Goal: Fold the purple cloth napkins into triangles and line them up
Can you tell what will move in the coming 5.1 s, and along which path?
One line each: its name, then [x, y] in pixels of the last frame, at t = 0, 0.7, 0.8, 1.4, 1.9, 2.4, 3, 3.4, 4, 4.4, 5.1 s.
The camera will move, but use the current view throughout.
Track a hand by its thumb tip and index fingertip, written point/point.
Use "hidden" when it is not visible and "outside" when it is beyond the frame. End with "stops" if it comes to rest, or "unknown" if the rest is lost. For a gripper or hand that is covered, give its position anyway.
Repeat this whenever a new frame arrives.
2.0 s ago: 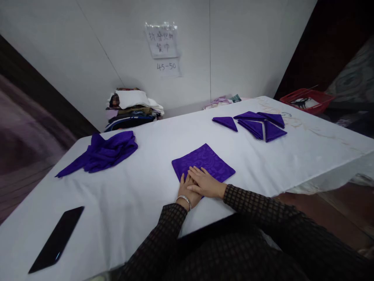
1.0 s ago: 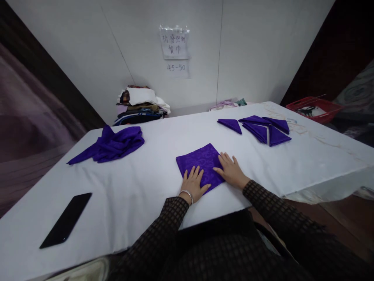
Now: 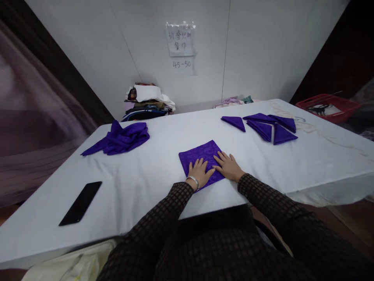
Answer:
left hand: [214, 169]/[208, 162] [211, 180]/[202, 165] [209, 182]/[201, 166] [188, 173]/[178, 164] [183, 157]/[178, 151] [177, 162]/[169, 157] [186, 156]/[181, 150] unknown
right hand: [214, 167]/[214, 156] [215, 166]/[214, 157] [215, 166]/[214, 157] [215, 166]/[214, 157] [213, 165]/[212, 156] [206, 157]/[204, 147] [181, 193]/[181, 172] [195, 204]/[189, 181] [202, 209]/[197, 185] [205, 204]/[198, 186] [203, 163]/[201, 152]

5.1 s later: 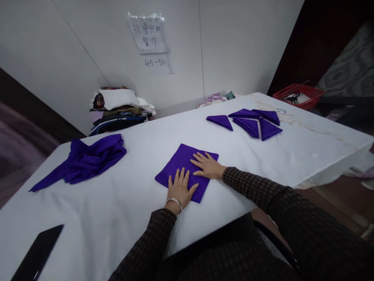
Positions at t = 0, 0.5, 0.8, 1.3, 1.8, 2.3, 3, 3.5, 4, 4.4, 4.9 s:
right hand: [193, 175]/[190, 160] [205, 150]/[205, 142] [198, 148]/[198, 144] [195, 166]/[194, 155] [191, 170]/[191, 156] [186, 195]/[180, 177] [185, 201]/[180, 183] [185, 201]/[180, 185] [185, 201]/[180, 184] [200, 222]/[188, 199] [192, 221]/[183, 195]

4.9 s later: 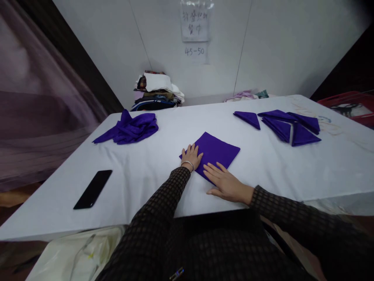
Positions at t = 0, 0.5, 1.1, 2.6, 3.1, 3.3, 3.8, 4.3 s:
right hand: [207, 194]/[202, 173] [206, 207]/[202, 183] [220, 218]/[210, 194] [214, 156]/[215, 145] [219, 144]/[222, 136] [202, 158]/[202, 146] [223, 145]/[225, 138] [198, 164]/[199, 150]

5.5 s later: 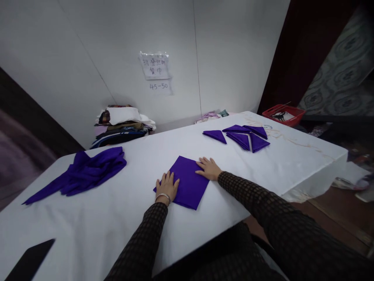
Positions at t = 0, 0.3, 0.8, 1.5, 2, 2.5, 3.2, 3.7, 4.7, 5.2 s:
right hand: [196, 171]/[196, 162] [198, 165]/[200, 157] [175, 201]/[175, 181] [175, 202]/[175, 185] [176, 202]/[175, 186] [177, 202]/[176, 186] [177, 202]/[176, 186] [177, 199]/[176, 186] [200, 238]/[188, 214] [204, 237]/[191, 217]

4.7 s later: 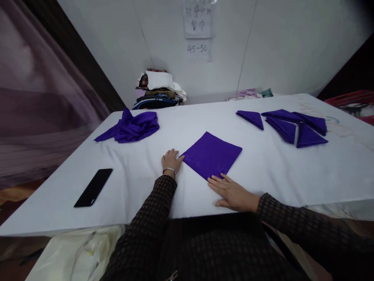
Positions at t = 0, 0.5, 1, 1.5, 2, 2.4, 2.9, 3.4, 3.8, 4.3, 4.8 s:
left hand: [183, 156]/[179, 152] [182, 154]/[178, 151] [209, 180]/[211, 179] [216, 183]/[210, 178] [216, 184]/[209, 178] [216, 183]/[209, 178] [215, 183]/[209, 176] [200, 171]/[201, 172] [187, 159]/[186, 159] [188, 156]/[188, 156] [209, 169]/[202, 157]
right hand: [216, 206]/[207, 184] [219, 208]/[210, 188] [220, 204]/[211, 186] [219, 178]/[213, 175] [232, 160]/[228, 151] [240, 149]/[239, 142] [211, 172]/[204, 164] [207, 186]/[202, 172] [210, 196]/[202, 178] stops

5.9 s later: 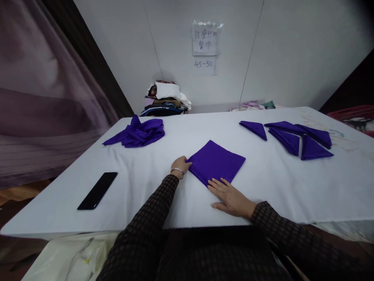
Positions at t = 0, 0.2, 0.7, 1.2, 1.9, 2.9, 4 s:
purple cloth napkin: [216, 165] [215, 164] [213, 165] [212, 166] [212, 167] [210, 168] [204, 169]
left hand: [191, 163]/[188, 163] [191, 163]/[188, 162] [190, 163]/[188, 164] [189, 162]/[188, 163] [189, 160]/[188, 159] [197, 154]/[195, 149] [194, 152]/[193, 148]
right hand: [213, 207]/[207, 187] [213, 206]/[206, 186] [224, 170]/[222, 158] [240, 159]/[242, 154] [243, 165]/[243, 167] [225, 157]/[224, 157] [196, 154]/[195, 154]

